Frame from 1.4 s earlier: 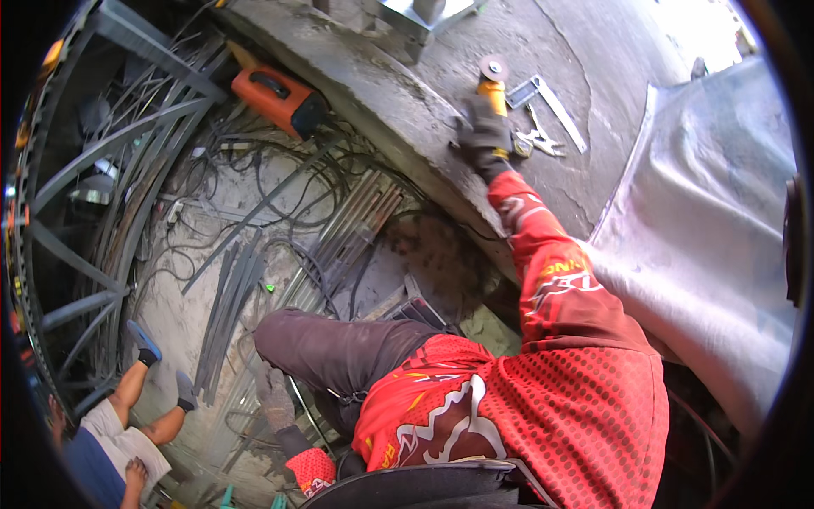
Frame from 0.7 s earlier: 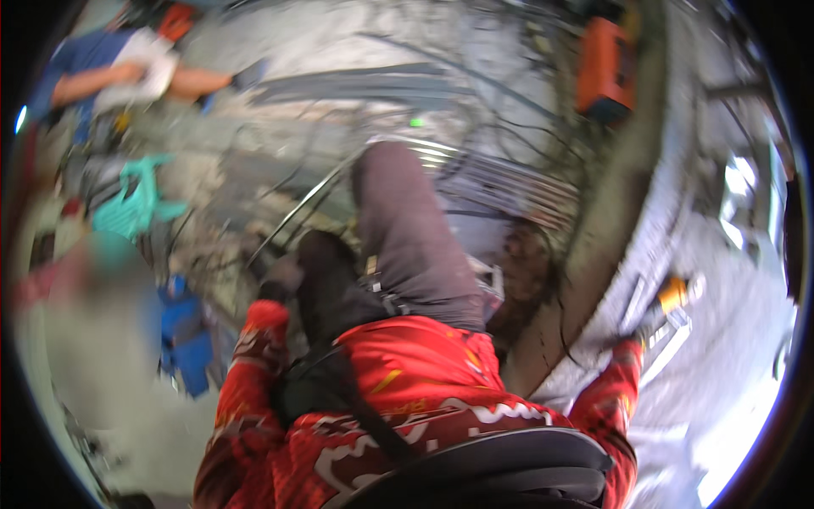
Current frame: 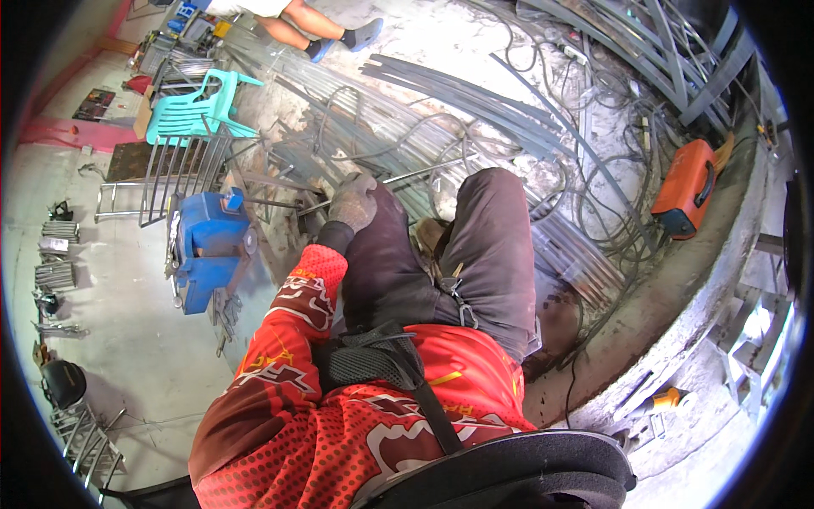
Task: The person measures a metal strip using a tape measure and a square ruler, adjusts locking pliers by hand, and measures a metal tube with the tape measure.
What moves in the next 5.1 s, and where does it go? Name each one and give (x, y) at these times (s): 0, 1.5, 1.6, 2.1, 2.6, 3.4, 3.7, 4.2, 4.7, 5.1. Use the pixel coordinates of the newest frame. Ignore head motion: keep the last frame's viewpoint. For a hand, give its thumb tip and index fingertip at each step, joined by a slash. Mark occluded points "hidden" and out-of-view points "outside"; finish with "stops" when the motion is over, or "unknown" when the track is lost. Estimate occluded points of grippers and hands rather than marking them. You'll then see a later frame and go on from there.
silver locking pliers: hidden (352, 162) (389, 166) (457, 247) (382, 347) (379, 388) (413, 369) (433, 332) (418, 375) (437, 309)
black and yellow tape measure: hidden (441, 224) (425, 196) (343, 142) (318, 209) (345, 243) (364, 227) (357, 193) (373, 227) (352, 178)
shiny metal tube: (369, 188) (372, 213) stops
long flat metal strip: hidden hidden hidden hidden hidden hidden hidden (397, 145) (383, 137) (366, 144)
left hand: (371, 193)/(371, 187) (283, 159)/(302, 153) (315, 146)/(330, 149) (341, 158)/(344, 153) (287, 192)/(298, 186) (315, 222)/(319, 217) (329, 218)/(339, 214) (333, 185)/(339, 183) (341, 216)/(344, 209) (334, 166)/(338, 168)
right hand: (634, 416)/(640, 421) (453, 219)/(451, 210) (450, 195)/(445, 181) (350, 150)/(350, 129) (402, 141)/(407, 143) (425, 189)/(428, 187) (435, 181)/(436, 172) (441, 170)/(447, 167) (421, 146)/(420, 144) (408, 174)/(411, 170)

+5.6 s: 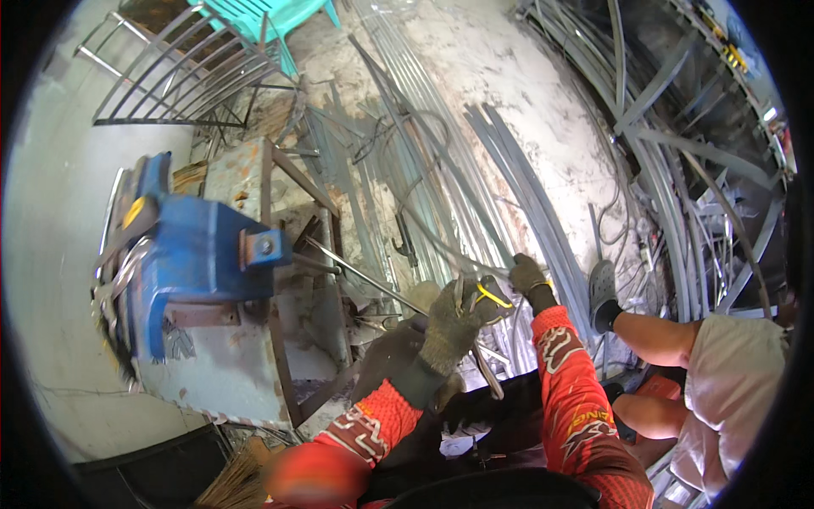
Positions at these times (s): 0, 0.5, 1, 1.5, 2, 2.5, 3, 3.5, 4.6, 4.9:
silver locking pliers: (472, 341) (470, 363) (427, 371) (414, 374) (428, 404) (433, 388) (436, 399) (429, 383) (458, 391) (471, 456)
black and yellow tape measure: (491, 298) (488, 332) (436, 345) (432, 349) (451, 386) (444, 363) (456, 377) (444, 367) (489, 375) (516, 434)
long flat metal strip: (439, 153) (455, 186) (466, 289) (507, 361) (465, 290) (461, 279) (507, 317) (510, 335) (530, 453) (524, 445)
left hand: (495, 306)/(484, 287) (489, 338)/(478, 325) (436, 343)/(439, 337) (436, 349)/(432, 334) (455, 386)/(451, 362) (442, 359)/(441, 355) (458, 373)/(459, 368) (447, 365)/(449, 361) (486, 365)/(499, 362) (515, 441)/(526, 416)
right hand: (511, 268)/(512, 264) (540, 346)/(537, 341) (554, 479)/(554, 473) (593, 485)/(609, 468) (511, 379)/(522, 352) (516, 377)/(523, 366) (592, 508)/(603, 500) (525, 370)/(541, 349) outside/(565, 507) outside

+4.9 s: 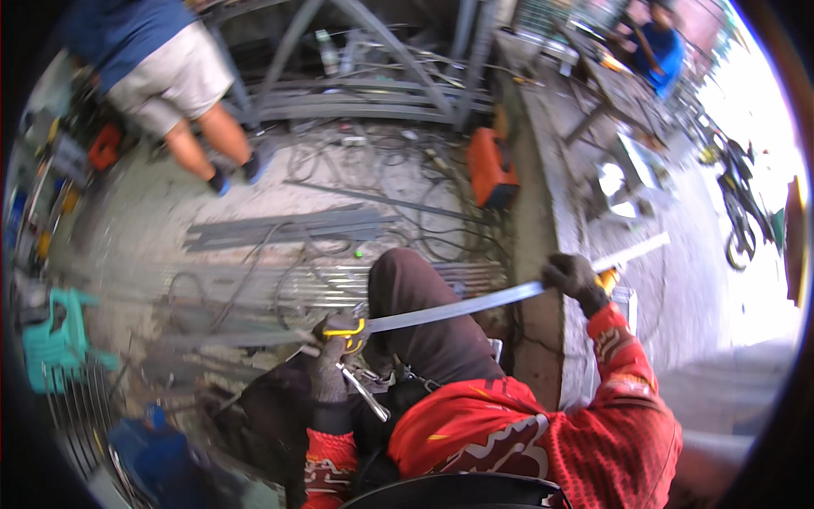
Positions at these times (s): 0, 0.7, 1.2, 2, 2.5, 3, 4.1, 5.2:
silver locking pliers: (348, 375) (409, 356) (307, 401) (310, 387) (311, 396) (325, 390) (337, 399) (348, 400)
black and yellow tape measure: (343, 332) (432, 324) (296, 355) (300, 345) (300, 352) (299, 345) (339, 358) (372, 367)
long flat metal strip: (413, 318) (356, 319) (355, 316) (409, 317) (403, 322) (421, 347) stops
left hand: (340, 336)/(336, 318) (432, 329)/(423, 316) (293, 358)/(287, 342) (300, 351)/(292, 337) (296, 354)/(290, 344) (301, 348)/(289, 332) (325, 353)/(314, 351) (350, 374)/(342, 356)
right hand: (547, 269)/(550, 273) (345, 317)/(332, 309) (401, 306)/(389, 303) (347, 325)/(344, 318) (391, 323)/(383, 312) (337, 376)/(293, 312) (347, 359)/(319, 342) (373, 381)/(350, 366)

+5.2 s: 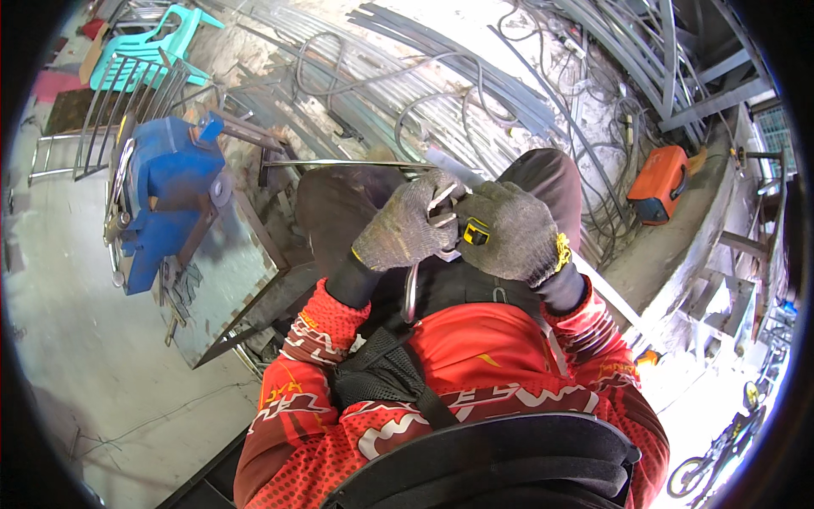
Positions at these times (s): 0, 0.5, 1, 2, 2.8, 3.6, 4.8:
silver locking pliers: (425, 242) (379, 175) (389, 176) (386, 177) (385, 177) (385, 172) (345, 223)
black and yellow tape measure: (477, 232) (560, 236) (567, 247) stops
long flat metal strip: (582, 267) (527, 221) (539, 225) (534, 224) (536, 230) (540, 227) (530, 230)
left hand: (449, 220)/(459, 197) (408, 146)/(413, 131) (422, 157)/(428, 149) (419, 151)/(425, 146) (416, 151)/(423, 147) (416, 150)/(422, 143) (374, 249)/(369, 246)
right hand: (464, 244)/(460, 212) (549, 246)/(551, 204) (562, 246)/(562, 230) (559, 247)/(563, 239) (556, 250)/(558, 241) (553, 254)/(558, 242) (557, 247)/(561, 240)

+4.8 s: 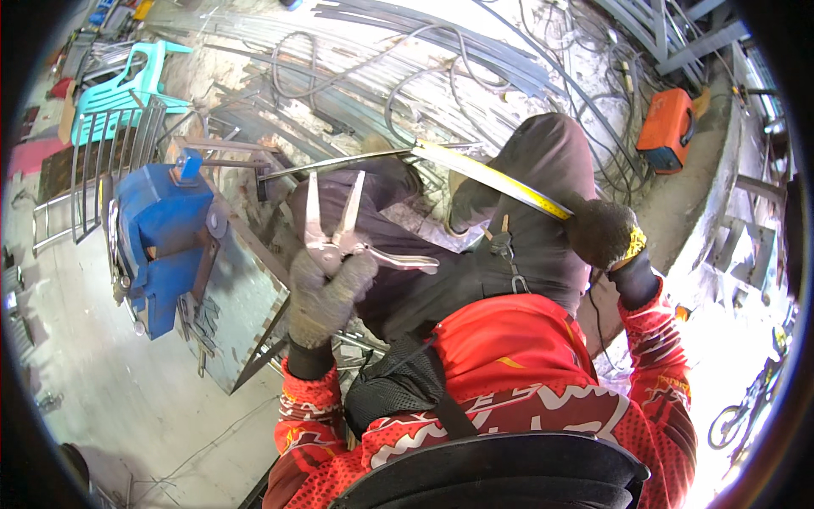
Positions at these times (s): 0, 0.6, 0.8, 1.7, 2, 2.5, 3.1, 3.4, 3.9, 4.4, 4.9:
silver locking pliers: (338, 242) (357, 240) (395, 202) (397, 203) (389, 209) (403, 197) stops
left hand: (374, 263)/(369, 260) (386, 259)/(388, 238) (402, 227)/(402, 214) (396, 239)/(394, 211) (389, 246)/(389, 216) (398, 229)/(399, 203) (402, 210)/(402, 197) (401, 209)/(401, 197) (405, 211)/(397, 209) (410, 209)/(399, 213) (409, 217)/(396, 218)

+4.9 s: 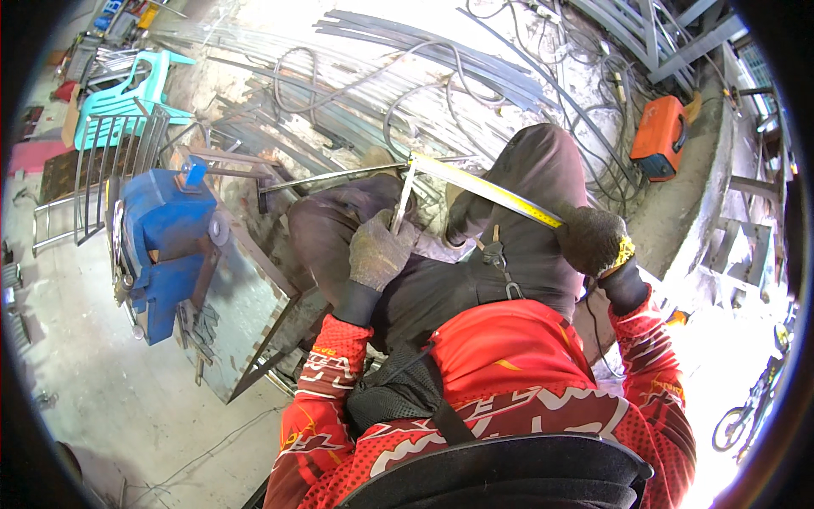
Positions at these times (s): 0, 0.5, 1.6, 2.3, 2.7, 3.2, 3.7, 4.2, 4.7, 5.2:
silver locking pliers: (403, 200) (398, 188) (408, 170) (415, 155) (416, 161) (415, 163) (413, 169) (403, 187) (405, 184) (413, 167)
black and yellow tape measure: (571, 230) (578, 220) stops
long flat metal strip: (537, 218) (541, 208) (566, 204) (564, 195) (568, 194) (565, 191) stops
left hand: (410, 225)/(397, 226) (397, 204)/(386, 208) (409, 192)/(399, 194) (409, 190)/(396, 165) (411, 193)/(404, 182) (408, 191)/(401, 182) (415, 200)/(403, 181) (391, 237)/(381, 230) (385, 231)/(389, 239) (409, 202)/(400, 185)
right hand: (565, 229)/(565, 213) (571, 220)/(568, 203) (509, 240)/(519, 201) (383, 173)/(391, 167) (439, 118)/(421, 125) (429, 112)/(415, 132) (444, 102)/(427, 127) (447, 92)/(429, 119) stops

